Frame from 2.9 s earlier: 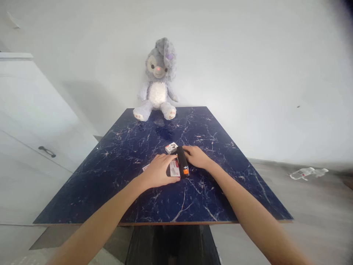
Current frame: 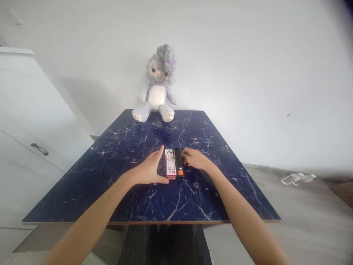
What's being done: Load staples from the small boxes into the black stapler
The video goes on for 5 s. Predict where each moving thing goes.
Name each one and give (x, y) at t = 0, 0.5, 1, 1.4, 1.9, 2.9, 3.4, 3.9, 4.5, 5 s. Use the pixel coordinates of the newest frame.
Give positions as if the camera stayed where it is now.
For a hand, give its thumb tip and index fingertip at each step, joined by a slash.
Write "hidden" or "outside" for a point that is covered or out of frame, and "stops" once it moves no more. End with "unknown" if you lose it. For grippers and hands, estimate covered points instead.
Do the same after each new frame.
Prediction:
black stapler with orange button: (179, 162) (199, 148) (208, 140) (212, 137) (215, 134) (214, 141) stops
small white box with black picture: (169, 153) (190, 144) (198, 137) (200, 134) (205, 132) (201, 135) stops
red and white staple box with barcode: (171, 167) (191, 153) (200, 144) (204, 141) stops
left hand: (168, 180)/(163, 145) (193, 163)/(185, 140) (202, 154)/(195, 136) (206, 151)/(198, 131) (211, 149)/(201, 132) (172, 148)/(168, 154) (171, 148)/(167, 154) (172, 148)/(168, 156) (171, 149)/(169, 153) (172, 151)/(170, 158)
right hand: (186, 156)/(184, 159) (199, 148)/(200, 149) (207, 142)/(207, 141) (212, 139)/(214, 139) (216, 139)/(217, 137) (181, 146)/(183, 149) (175, 148)/(176, 150) (176, 153)/(173, 150) stops

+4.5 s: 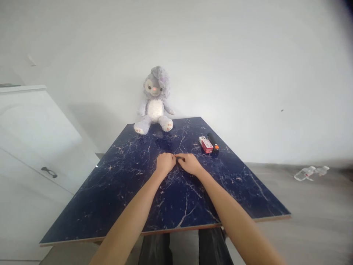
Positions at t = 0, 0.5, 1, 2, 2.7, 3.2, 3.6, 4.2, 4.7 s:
black stapler with orange button: (213, 143) (213, 143) (213, 143) (213, 143) (213, 143) (198, 142) (134, 155) (138, 156) (137, 157)
small white box with black picture: (202, 139) (202, 139) (202, 139) (202, 139) (202, 139) (202, 139) (134, 146) stops
red and white staple box with barcode: (207, 144) (207, 144) (207, 144) (207, 144) (207, 144) (207, 144) (129, 152) stops
left hand: (172, 156)/(171, 161) (174, 158)/(172, 165) (175, 158)/(172, 166) (174, 158)/(172, 166) (173, 153)/(171, 156) (116, 152)/(118, 148) (122, 153)/(127, 156) (126, 158)/(125, 152) (125, 157)/(125, 155)
right hand: (180, 160)/(173, 157) (179, 160)/(173, 157) (178, 162)/(174, 159) (178, 161)/(174, 158) (198, 143)/(196, 139) (198, 144)/(200, 144) (136, 149)/(139, 148) (156, 141)/(153, 143) (152, 154)/(148, 151)

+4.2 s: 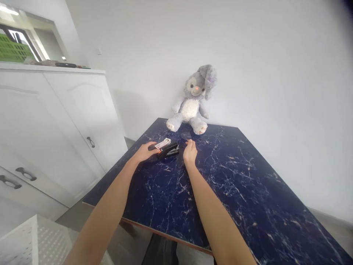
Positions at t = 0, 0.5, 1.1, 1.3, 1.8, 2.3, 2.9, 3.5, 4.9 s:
black stapler with orange button: (169, 151) (170, 151) (172, 152) (173, 152) (180, 154) stops
red and white staple box with barcode: (161, 145) (162, 145) (161, 147) hidden hidden hidden hidden (148, 147) (148, 147)
red and white staple box: hidden hidden hidden hidden (159, 142) (164, 144) (171, 147) (175, 150) (176, 152)
left hand: (158, 150)/(157, 143) (158, 148)/(157, 146) (156, 148)/(155, 146) (159, 148)/(159, 146) (155, 143)/(156, 138) (160, 143)/(160, 141) (164, 147)/(165, 143) (169, 149)/(169, 147) (174, 154)/(173, 148)
right hand: (191, 141)/(186, 142) (183, 153)/(180, 149) (186, 154)/(181, 150) (188, 151)/(184, 148) (187, 149)/(185, 146) (195, 148)/(191, 145) (186, 148)/(185, 146) (186, 148)/(184, 149) (180, 152)/(180, 148)

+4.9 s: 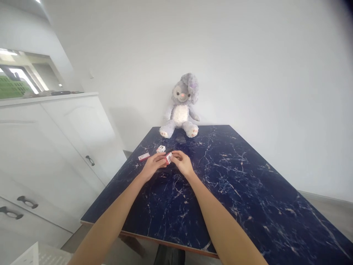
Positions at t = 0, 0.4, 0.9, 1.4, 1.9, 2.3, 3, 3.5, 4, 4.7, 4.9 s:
black stapler with orange button: (163, 160) (163, 160) (163, 160) (163, 160) (162, 158) (164, 156) (169, 155) (165, 156) (166, 155) (189, 176) (192, 173)
small white box with black picture: (161, 149) (161, 149) (161, 149) (161, 149) (161, 149) (161, 149) (161, 149) (161, 149) (164, 148) (196, 170) (197, 166)
red and white staple box with barcode: (144, 157) (144, 157) (144, 157) (144, 157) (144, 157) hidden hidden hidden (163, 166) (178, 191) (179, 190)
red and white staple box: (168, 158) (174, 155) (172, 152) (165, 157) (170, 164) (169, 165) (167, 166) (166, 166) (176, 175) (195, 190) (196, 188)
left hand: (166, 160)/(166, 154) (162, 156)/(163, 160) (158, 156)/(159, 151) (160, 156)/(162, 157) (161, 166)/(163, 155) (149, 154)/(150, 150) (162, 159)/(164, 156) (164, 164)/(162, 153) (162, 149)/(164, 148) (187, 176)/(193, 168) (191, 175)/(193, 171)
right hand: (172, 157)/(172, 154) (171, 159)/(176, 156) (169, 157)/(173, 153) (171, 160)/(171, 151) (177, 161)/(173, 150) (169, 164)/(171, 159) (176, 159)/(176, 161) (173, 162)/(173, 160) (173, 160)/(170, 157) (202, 167)/(195, 162) (206, 173)/(199, 166)

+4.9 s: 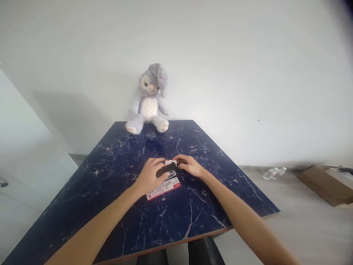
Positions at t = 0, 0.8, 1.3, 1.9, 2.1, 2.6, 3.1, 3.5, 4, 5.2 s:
black stapler with orange button: (167, 170) (165, 173) (165, 173) (167, 172) (168, 172) (168, 168) (173, 166) (177, 166) stops
red and white staple box: (172, 185) (172, 185) (172, 185) (172, 185) (172, 185) (172, 185) (172, 185) (172, 178) (172, 173) (164, 166)
left hand: (167, 173)/(168, 168) (149, 178)/(151, 166) (148, 177)/(150, 166) (148, 166)/(149, 163) (153, 168)/(154, 166) (150, 164)/(152, 163) (149, 164)/(152, 163) (160, 173)/(166, 170) (166, 173)/(167, 164) (156, 164)/(159, 161)
right hand: (179, 167)/(173, 162) (176, 176)/(178, 174) (177, 176)/(178, 173) (188, 168)/(184, 163) (180, 173)/(178, 169) (180, 170)/(181, 168) (186, 170)/(183, 169) (176, 183)/(168, 174) (175, 180)/(170, 166) (178, 169)/(179, 169)

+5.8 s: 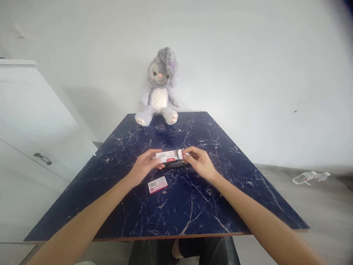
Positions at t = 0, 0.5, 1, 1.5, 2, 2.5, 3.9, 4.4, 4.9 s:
black stapler with orange button: (174, 165) (174, 165) (174, 165) (174, 165) (174, 159) (171, 159) (171, 159) (180, 163) (180, 162)
red and white staple box: (167, 156) (174, 171) (173, 172) (178, 179) stops
red and white staple box: (163, 158) (163, 158) (163, 158) (163, 158) (163, 158) (163, 158) (163, 158) (162, 158) (174, 165)
left hand: (160, 159)/(162, 152) (172, 178)/(173, 165) (166, 173)/(167, 163) (168, 173)/(171, 172) (162, 163)/(163, 157) (161, 164)/(164, 158) (161, 167)/(161, 153) (156, 158)/(158, 152) (167, 172)/(172, 168)
right hand: (185, 156)/(183, 155) (188, 151)/(187, 151) (195, 145)/(199, 148) (194, 145)/(196, 147) (188, 160)/(186, 159) (187, 161)/(185, 161) (186, 166)/(183, 145) (190, 155)/(189, 142) (187, 158)/(183, 147)

